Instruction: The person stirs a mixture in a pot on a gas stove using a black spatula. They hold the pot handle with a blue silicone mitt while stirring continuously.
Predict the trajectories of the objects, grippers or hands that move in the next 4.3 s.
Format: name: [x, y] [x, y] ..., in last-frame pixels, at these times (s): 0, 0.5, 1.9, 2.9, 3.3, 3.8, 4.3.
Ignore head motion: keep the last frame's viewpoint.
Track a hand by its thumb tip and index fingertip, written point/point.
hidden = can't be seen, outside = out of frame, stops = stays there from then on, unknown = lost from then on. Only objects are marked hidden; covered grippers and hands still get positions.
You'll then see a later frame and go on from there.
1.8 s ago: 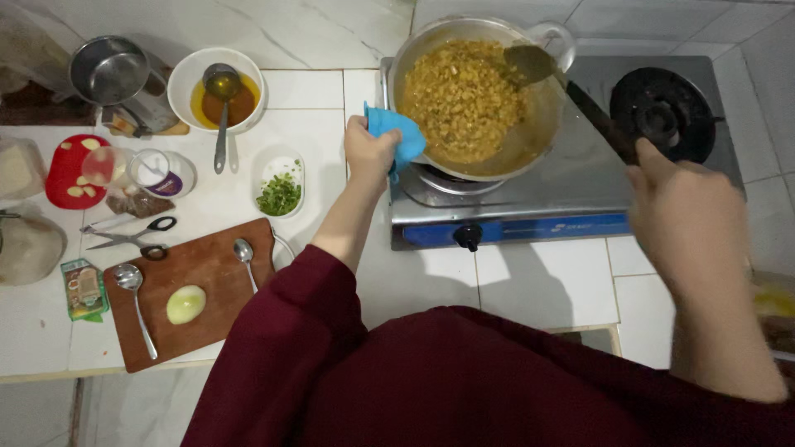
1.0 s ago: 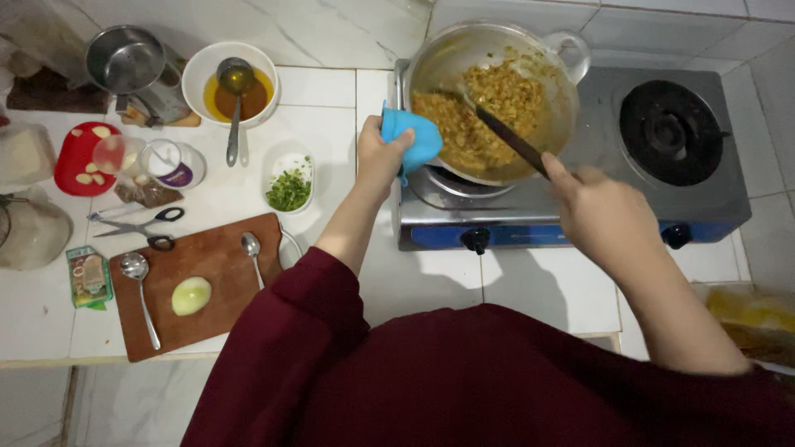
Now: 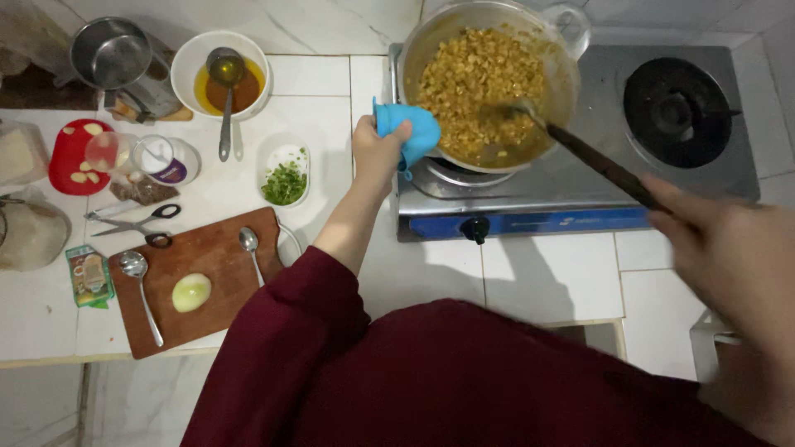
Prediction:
black-handled metal spatula: [578, 148] [519, 132] [567, 161] [546, 72] [493, 99] [576, 163] [559, 126]
blue silicone pot mitt: [411, 130] [401, 130] [402, 130] [404, 131] [407, 131] [394, 126] [409, 128]
left hand: [407, 126]/[390, 122] [390, 119]/[381, 118] [403, 126]/[380, 122] [406, 128]/[381, 118] [404, 125]/[385, 120] [395, 120]/[369, 123] [408, 119]/[386, 122]
right hand: [652, 221]/[650, 188] [576, 199]/[576, 173] [655, 225]/[621, 187] [574, 111]/[579, 110] [545, 161]/[536, 125] [663, 237]/[650, 195] [632, 192]/[621, 159]

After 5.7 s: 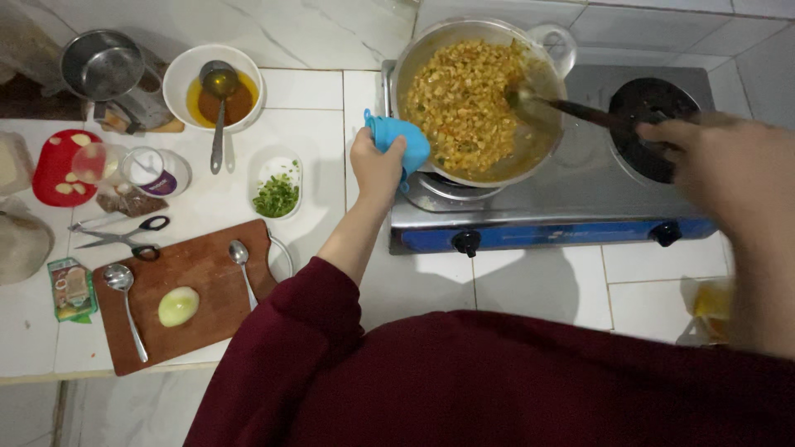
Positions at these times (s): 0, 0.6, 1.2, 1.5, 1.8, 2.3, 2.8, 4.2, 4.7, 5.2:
black-handled metal spatula: [579, 112] [588, 88] [539, 91] [510, 84] [481, 91] [533, 161] [514, 137] [568, 136] [542, 164] [532, 139]
left hand: [402, 137]/[386, 135] [397, 135]/[383, 134] [394, 133]/[382, 131] [395, 134]/[383, 127] [393, 133]/[387, 132] [374, 134]/[370, 130] [404, 132]/[386, 128] [397, 130]/[382, 125] [397, 130]/[380, 121] [394, 127]/[375, 120]
right hand: [681, 153]/[663, 134] [645, 149]/[656, 130] [555, 132]/[559, 137] [520, 131]/[530, 120] [515, 154]/[516, 118] [622, 233]/[604, 198] [567, 196]/[550, 157] [659, 185]/[645, 169] [607, 183]/[595, 168] [599, 151]/[604, 145]

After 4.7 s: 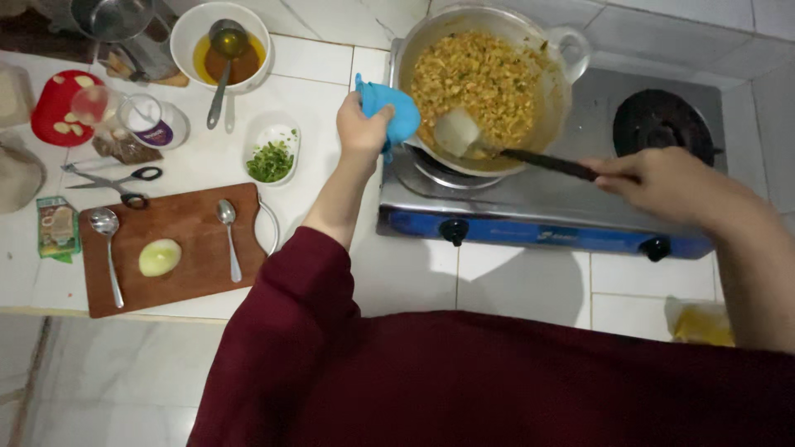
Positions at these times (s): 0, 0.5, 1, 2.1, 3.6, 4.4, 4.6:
black-handled metal spatula: [528, 158] [520, 130] [488, 132] [493, 99] [533, 104] [504, 125] [483, 129]
right hand: [589, 183]/[581, 168] [585, 149]/[592, 145] [528, 158]/[527, 148] [541, 129]/[540, 116] [589, 154]/[571, 124] [549, 167]/[546, 149] [525, 169]/[520, 152]

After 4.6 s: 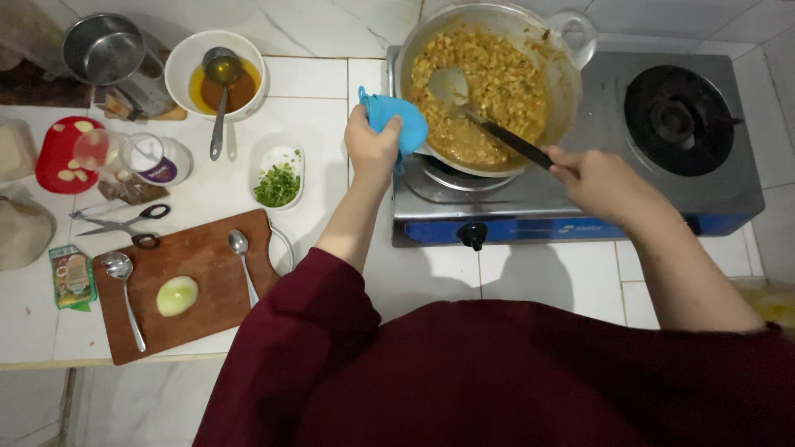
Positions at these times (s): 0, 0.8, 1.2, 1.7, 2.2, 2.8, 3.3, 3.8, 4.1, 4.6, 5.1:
black-handled metal spatula: [502, 133] [488, 120] [519, 103] [527, 115] [521, 132] [554, 121] [621, 66] [555, 52] [513, 74] [586, 125] [549, 116]
right hand: [551, 169]/[543, 152] [523, 152]/[514, 130] [576, 137]/[570, 118] [586, 142]/[582, 129] [582, 153]/[577, 139] [620, 145]/[627, 137] [690, 139]/[694, 102] [603, 102]/[603, 77] [594, 129]/[564, 96] [671, 187]/[656, 153] [622, 165]/[600, 142]

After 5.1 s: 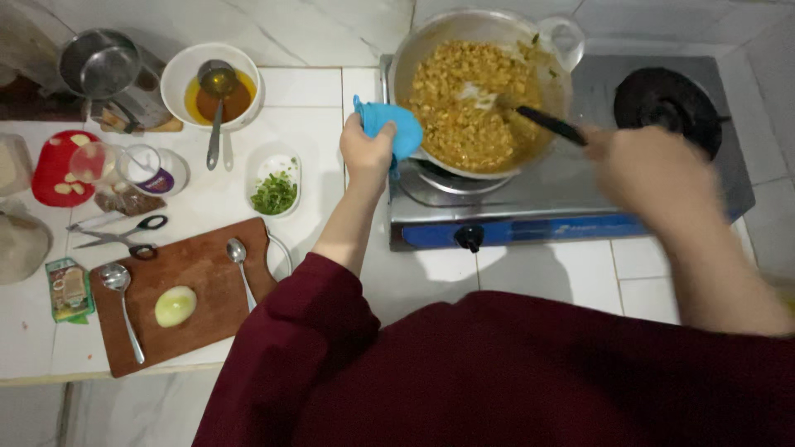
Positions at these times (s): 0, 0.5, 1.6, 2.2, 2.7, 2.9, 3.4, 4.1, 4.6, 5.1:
black-handled metal spatula: [537, 117] [507, 127] [572, 167] [529, 158] [557, 162] [549, 126] [552, 121] [539, 78] [528, 145] [549, 132]
right hand: [608, 161]/[587, 140] [568, 167]/[549, 148] [668, 212]/[649, 183] [604, 213]/[588, 178] [642, 210]/[616, 189] [620, 171]/[609, 149] [600, 160]/[592, 150] [589, 113]/[584, 89] [638, 209]/[584, 174] [616, 179]/[600, 156]

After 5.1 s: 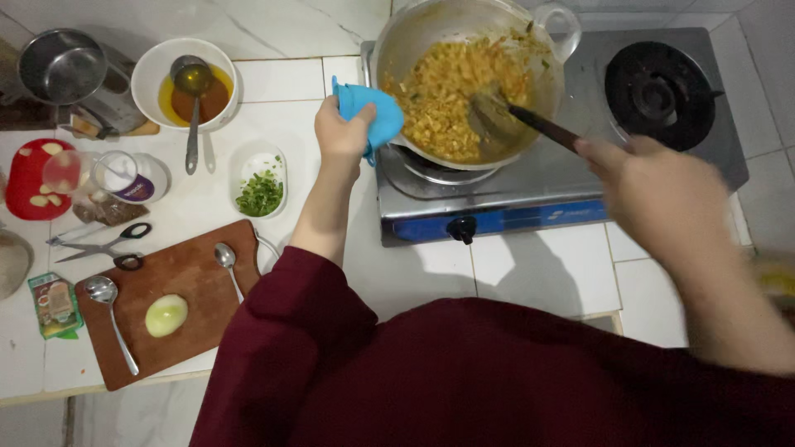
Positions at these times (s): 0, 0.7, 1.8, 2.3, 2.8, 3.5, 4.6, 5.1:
black-handled metal spatula: [534, 122] [548, 86] [524, 137] [488, 138] [531, 99] [508, 151] [517, 158] [524, 137]
blue silicone pot mitt: [374, 113] [375, 117] [366, 120] [367, 120] [366, 123] [372, 122] [333, 225] [325, 233]
left hand: [372, 107]/[353, 99] [372, 110]/[357, 108] [350, 109]/[356, 103] [351, 111]/[354, 102] [352, 112]/[351, 105] [359, 111]/[357, 103] [318, 215]/[322, 208] [309, 223]/[317, 214]
right hand: [603, 169]/[586, 145] [628, 128]/[620, 104] [593, 193]/[597, 174] [544, 193]/[547, 177] [584, 144]/[585, 139] [529, 179]/[533, 175] [532, 194]/[541, 194] [554, 182]/[554, 177]

